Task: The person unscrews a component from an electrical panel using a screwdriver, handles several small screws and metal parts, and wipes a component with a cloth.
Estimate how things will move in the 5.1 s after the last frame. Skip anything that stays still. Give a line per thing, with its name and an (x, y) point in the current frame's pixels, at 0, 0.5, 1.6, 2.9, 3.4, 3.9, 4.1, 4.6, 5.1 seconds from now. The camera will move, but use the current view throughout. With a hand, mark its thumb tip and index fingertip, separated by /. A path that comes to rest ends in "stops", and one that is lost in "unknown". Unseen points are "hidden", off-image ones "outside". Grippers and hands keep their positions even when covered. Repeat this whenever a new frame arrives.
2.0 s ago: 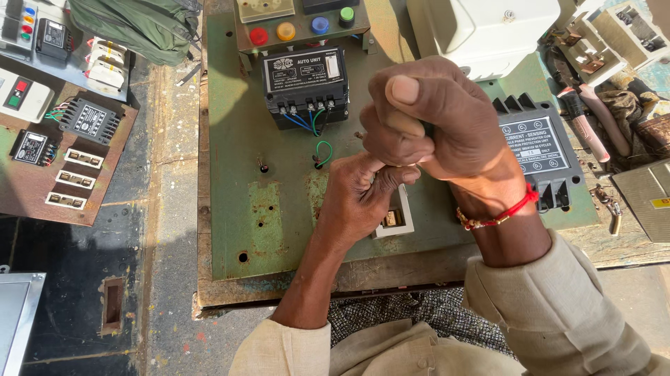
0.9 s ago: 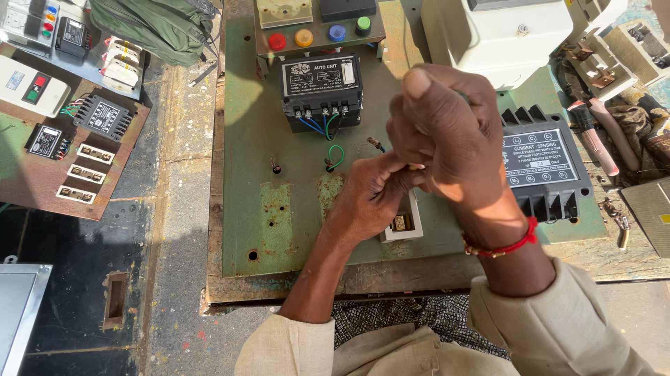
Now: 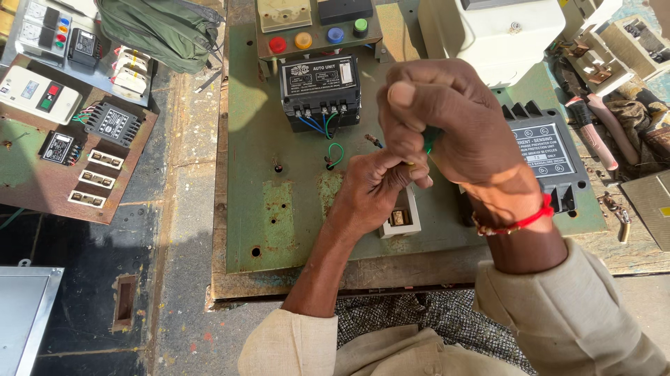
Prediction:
green-handled screwdriver: (429, 141) (455, 111) (447, 132) (432, 153) (428, 161) (426, 158) (437, 168) (459, 169) (428, 174)
left hand: (420, 167)/(431, 163) (417, 172)/(430, 163) (422, 187)/(431, 171) (409, 198)/(413, 190) (408, 199)/(419, 183) (410, 200)/(419, 189) (411, 201)/(423, 188) (413, 204)/(423, 187) (413, 200)/(416, 190)
right hand: (403, 84)/(431, 134) (407, 79)/(417, 138) (487, 65)/(438, 139) (428, 179)/(441, 190) (429, 101)/(431, 163) (438, 96)/(419, 157) (469, 110)/(426, 160) (495, 118)/(455, 168) (423, 138)/(427, 186)

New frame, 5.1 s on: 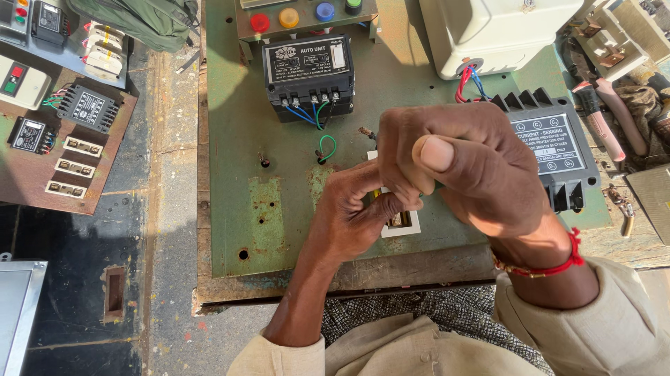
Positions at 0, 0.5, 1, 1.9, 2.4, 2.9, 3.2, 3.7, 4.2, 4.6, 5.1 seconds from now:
green-handled screwdriver: (434, 183) (422, 174) (411, 165) (412, 165) (660, 139) (581, 161) (614, 25) (571, 115) stops
white ceramic fuse carrier with yellow label: (653, 198) (653, 198) (653, 198) (653, 198) (653, 198) (653, 198) (653, 198) (653, 198) (653, 198) (653, 198) (665, 189)
left hand: (412, 199)/(416, 189) (402, 192)/(410, 180) (406, 188)/(410, 179) (402, 201)/(413, 186) (416, 248)/(394, 148) (401, 249)/(385, 150) (408, 242)/(400, 165) (473, 257)/(476, 198) (547, 273)/(563, 228) (538, 252)/(570, 210) (535, 251)/(578, 212)
right hand: (431, 143)/(432, 193) (419, 103)/(416, 159) (445, 80)/(431, 144) (427, 97)/(408, 155) outside (666, 67)/(605, 97) (604, 25)/(611, 24) (579, 74)/(584, 25) (645, 211)/(643, 190) (624, 221)/(620, 199) outside

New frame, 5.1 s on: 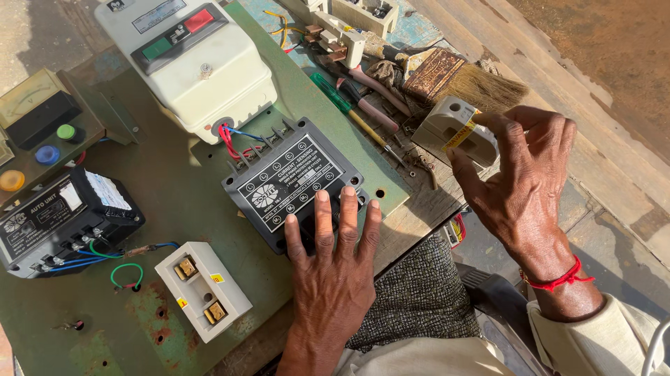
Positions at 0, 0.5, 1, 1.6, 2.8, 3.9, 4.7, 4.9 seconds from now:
left hand: (369, 251)/(374, 206) (368, 254)/(364, 209) (355, 249)/(367, 201) (365, 243)/(368, 195) (408, 188)/(406, 139) (403, 150)/(404, 137) (417, 206)/(424, 189) (412, 205)/(417, 174)
right hand: (454, 160)/(478, 121) (457, 161)/(470, 99) (414, 162)/(411, 139) (402, 156)/(392, 142) (423, 161)/(422, 134) (446, 167)/(441, 152) (423, 178)/(423, 162) (416, 171)/(422, 136)

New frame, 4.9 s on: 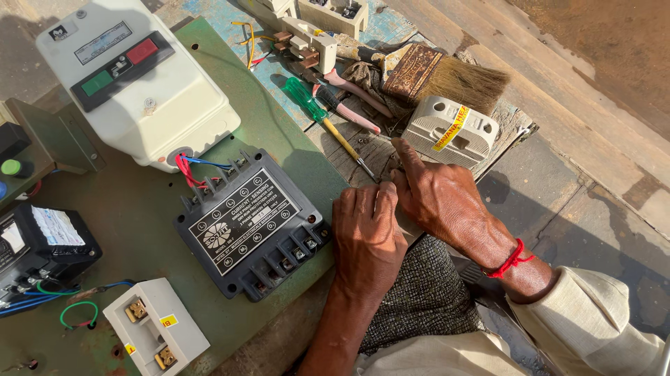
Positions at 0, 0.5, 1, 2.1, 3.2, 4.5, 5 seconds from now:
white ceramic fuse carrier with yellow label: (450, 132) (450, 132) (450, 132) (450, 132) (450, 132) (451, 137) (465, 96)
left hand: (389, 216)/(391, 184) (381, 206)/(380, 185) (378, 207)/(376, 183) (373, 208)/(373, 181) (366, 203)/(369, 178) (381, 216)/(376, 183) (384, 217)/(378, 189)
right hand: (394, 179)/(400, 141) (388, 163)/(401, 131) (398, 159)/(390, 135) (386, 172)/(388, 162) (437, 168)/(434, 150) (449, 167)/(487, 126) (454, 132)/(501, 90)

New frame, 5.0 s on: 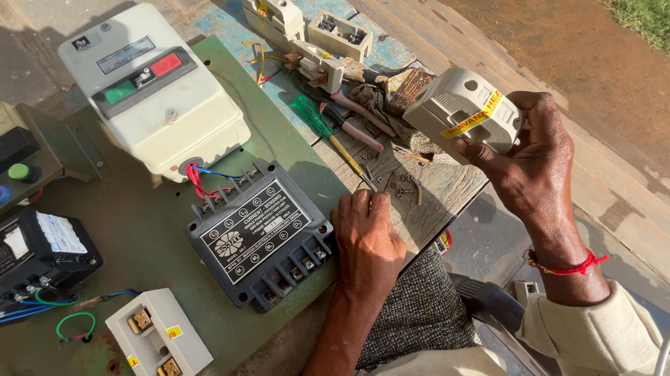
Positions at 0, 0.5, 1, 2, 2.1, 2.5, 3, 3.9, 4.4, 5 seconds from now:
white ceramic fuse carrier with yellow label: (467, 115) (303, 62) (250, 37) (252, 50) stops
short wire scrap with metal lug: (418, 188) (418, 188) (418, 188) (418, 188) (418, 188) (418, 188) (418, 188) (418, 188) (418, 188) (414, 167)
left hand: (388, 228)/(383, 200) (370, 198)/(372, 182) (369, 189)/(372, 178) (364, 184)/(367, 173) (363, 182)/(362, 170) (375, 182)/(375, 169) (332, 179)/(339, 163) (339, 188)/(345, 180) (336, 183)/(342, 182) (330, 197)/(332, 196)
right hand: (457, 148)/(499, 110) (302, 73)/(332, 55) (247, 51)/(273, 19) (260, 69)/(269, 35) (297, 91)/(299, 70) (382, 169)/(383, 151) (379, 138)/(383, 132) (380, 138)/(383, 129) (410, 176)/(404, 158) (421, 182)/(417, 159)

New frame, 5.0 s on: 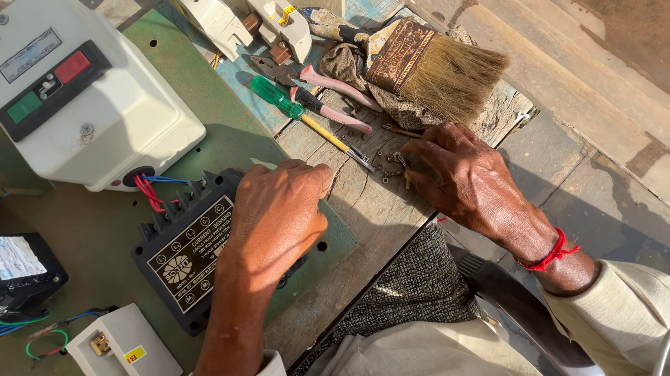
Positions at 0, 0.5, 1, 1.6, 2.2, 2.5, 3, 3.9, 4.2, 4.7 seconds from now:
small metal washer: hidden hidden hidden (376, 173) (391, 172) (388, 176) (384, 181) (358, 174) (342, 170) hidden
short wire scrap with metal lug: (402, 164) (393, 132) (396, 134) (396, 134) (396, 134) (396, 134) (396, 134) (396, 134) hidden hidden
left hand: (307, 202)/(310, 200) (305, 201)/(309, 198) (304, 199)/(309, 199) (305, 194)/(310, 195) (306, 194)/(309, 194) (306, 192)/(311, 193) (358, 186)/(364, 171) (354, 178)/(354, 167) (345, 169)/(342, 164) (360, 169)/(355, 162)
right hand: (414, 176)/(408, 149) (410, 160)/(404, 148) (398, 180)/(389, 162) (392, 188)/(379, 170) (404, 167)/(395, 173) (401, 170)/(391, 176) (402, 176)/(386, 178) (388, 196)/(383, 183) (377, 152)/(382, 115) (373, 153)/(368, 127)

